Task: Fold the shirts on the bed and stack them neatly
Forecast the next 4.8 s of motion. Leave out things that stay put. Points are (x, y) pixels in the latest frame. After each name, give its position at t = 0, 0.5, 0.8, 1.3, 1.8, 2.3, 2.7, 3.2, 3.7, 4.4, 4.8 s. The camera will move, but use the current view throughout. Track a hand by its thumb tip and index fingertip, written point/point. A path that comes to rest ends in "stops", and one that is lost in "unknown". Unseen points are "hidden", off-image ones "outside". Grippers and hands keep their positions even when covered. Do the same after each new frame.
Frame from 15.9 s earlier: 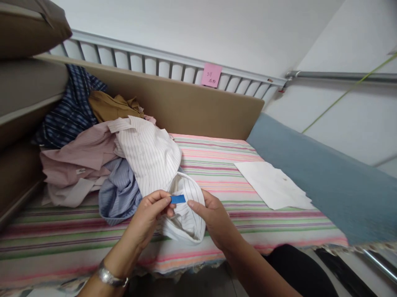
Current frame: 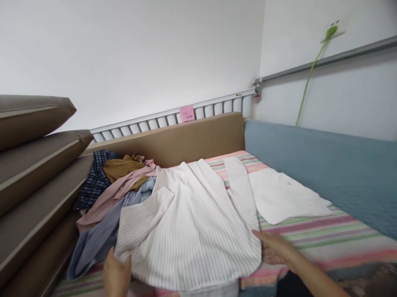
white pinstriped shirt: (192, 227) (193, 218) (189, 223) (201, 219) (206, 215) (199, 192) (203, 193) (208, 194) (207, 194) (196, 220) (195, 221)
left hand: (130, 252)/(122, 244) (140, 217)/(142, 215) unknown
right hand: (251, 229)/(252, 237) (240, 209)/(240, 196) (247, 210)/(244, 197) (262, 211)/(257, 197) (263, 208)/(262, 199) (253, 206)/(252, 196) (252, 207)/(247, 198) (262, 202)/(256, 197) (255, 195)/(253, 185) (230, 211)/(229, 203) (239, 269)/(232, 264)

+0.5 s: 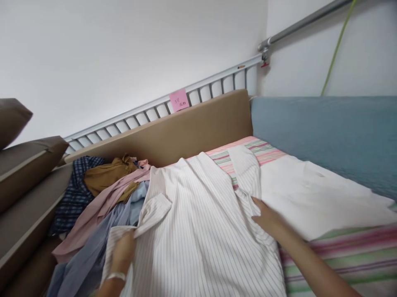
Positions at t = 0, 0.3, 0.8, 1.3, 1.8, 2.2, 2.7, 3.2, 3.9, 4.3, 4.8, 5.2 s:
white pinstriped shirt: (195, 231) (192, 235) (206, 233) (211, 227) (201, 197) (206, 197) (213, 198) (211, 200) (200, 234) (197, 240) stops
right hand: (255, 218)/(254, 198) (265, 220)/(259, 199) (289, 223)/(278, 201) (290, 219)/(286, 204) (274, 214)/(270, 199) (272, 216)/(264, 202) (286, 210)/(277, 200) (277, 203)/(272, 187) (242, 223)/(239, 210) outside outside outside

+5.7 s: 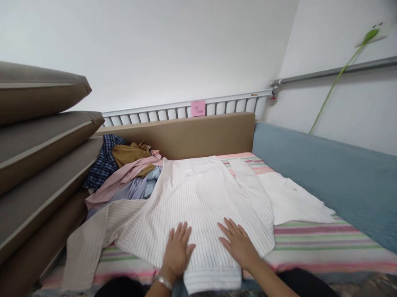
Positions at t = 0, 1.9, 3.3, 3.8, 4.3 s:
white pinstriped shirt: (195, 213) (196, 198) (202, 200) (198, 202) (197, 204)
left hand: (190, 240)/(189, 225) (153, 167)/(153, 166) (176, 170)/(175, 169) (174, 167)/(172, 165) (179, 168)/(177, 166)

